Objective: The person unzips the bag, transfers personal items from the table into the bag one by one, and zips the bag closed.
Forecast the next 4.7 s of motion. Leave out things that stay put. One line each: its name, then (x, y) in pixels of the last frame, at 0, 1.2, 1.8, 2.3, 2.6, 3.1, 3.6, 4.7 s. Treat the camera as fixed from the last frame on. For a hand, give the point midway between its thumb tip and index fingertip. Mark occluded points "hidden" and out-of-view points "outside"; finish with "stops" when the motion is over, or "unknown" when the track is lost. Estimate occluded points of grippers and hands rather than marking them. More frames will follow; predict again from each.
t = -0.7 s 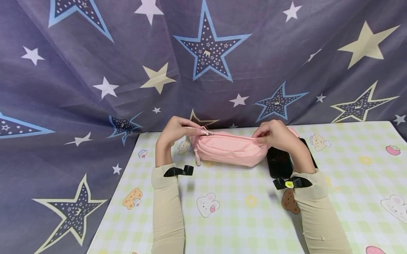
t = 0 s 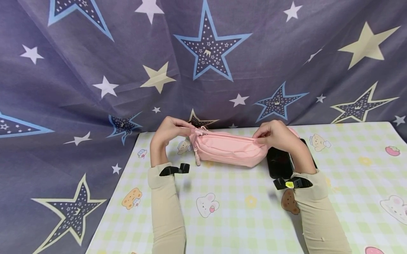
left hand: (189, 129) (181, 130) (181, 131) (184, 130) (186, 132) (187, 134) (193, 134) (192, 136)
right hand: (248, 141) (250, 138) (250, 139) (250, 140) (250, 139) (253, 140) (256, 141) (259, 128)

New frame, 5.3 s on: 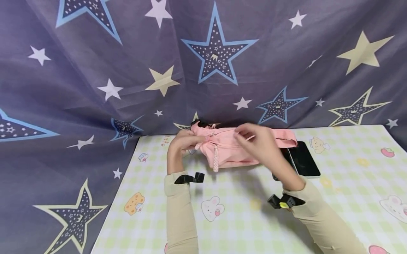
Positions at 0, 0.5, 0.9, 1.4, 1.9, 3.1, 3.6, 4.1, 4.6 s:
right hand: (230, 134) (213, 160) (217, 158) (223, 144) (226, 144) (265, 139) (275, 137) (283, 135) (284, 135)

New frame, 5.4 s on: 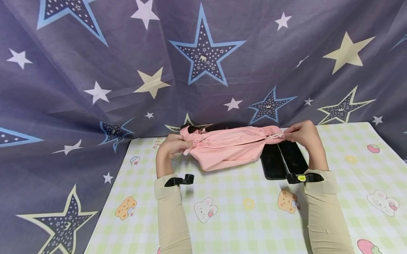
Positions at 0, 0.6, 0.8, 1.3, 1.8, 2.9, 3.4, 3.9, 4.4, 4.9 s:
pink waist bag: (228, 147) (228, 147) (228, 148) (228, 148) (228, 149) (234, 150) (237, 156) (238, 158) (235, 157) (232, 167)
left hand: (183, 144) (184, 144) (184, 144) (183, 145) (184, 145) (212, 145) (210, 138) (218, 132) (214, 131) (214, 141)
right hand: (277, 134) (278, 135) (277, 137) (256, 125) (235, 137) (232, 132) (232, 135) (234, 136) (239, 136) (238, 149)

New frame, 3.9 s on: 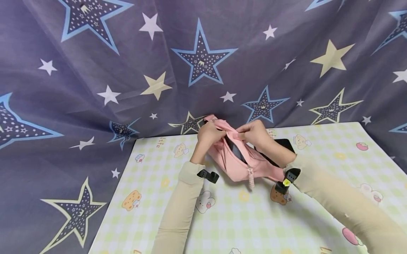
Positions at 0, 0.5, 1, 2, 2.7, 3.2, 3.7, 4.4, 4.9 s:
pink waist bag: (234, 154) (231, 152) (229, 162) stops
left hand: (216, 130) (212, 129) (212, 139) (214, 139) stops
right hand: (229, 134) (234, 133) (234, 146) (237, 149) (239, 149) stops

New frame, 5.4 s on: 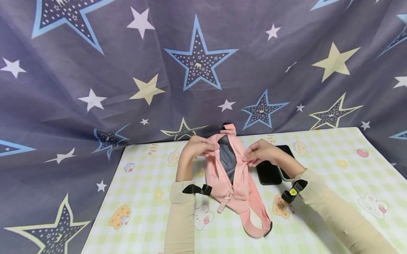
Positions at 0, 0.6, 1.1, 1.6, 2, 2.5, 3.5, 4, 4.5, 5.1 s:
right hand: (238, 158) (260, 142) (278, 151) (280, 157) (280, 158) (279, 158) (280, 157) (283, 158) (287, 157) (287, 154)

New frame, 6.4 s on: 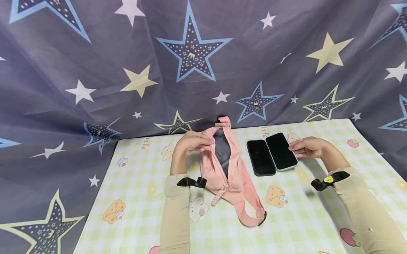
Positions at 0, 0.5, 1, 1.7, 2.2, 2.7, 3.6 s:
smartphone in a white case: (281, 151) (283, 146) (278, 137) (249, 136) (238, 147) (235, 152) (237, 155)
right hand: (284, 147) (286, 143) (281, 136) (252, 130) (240, 139) (234, 144) (236, 148)

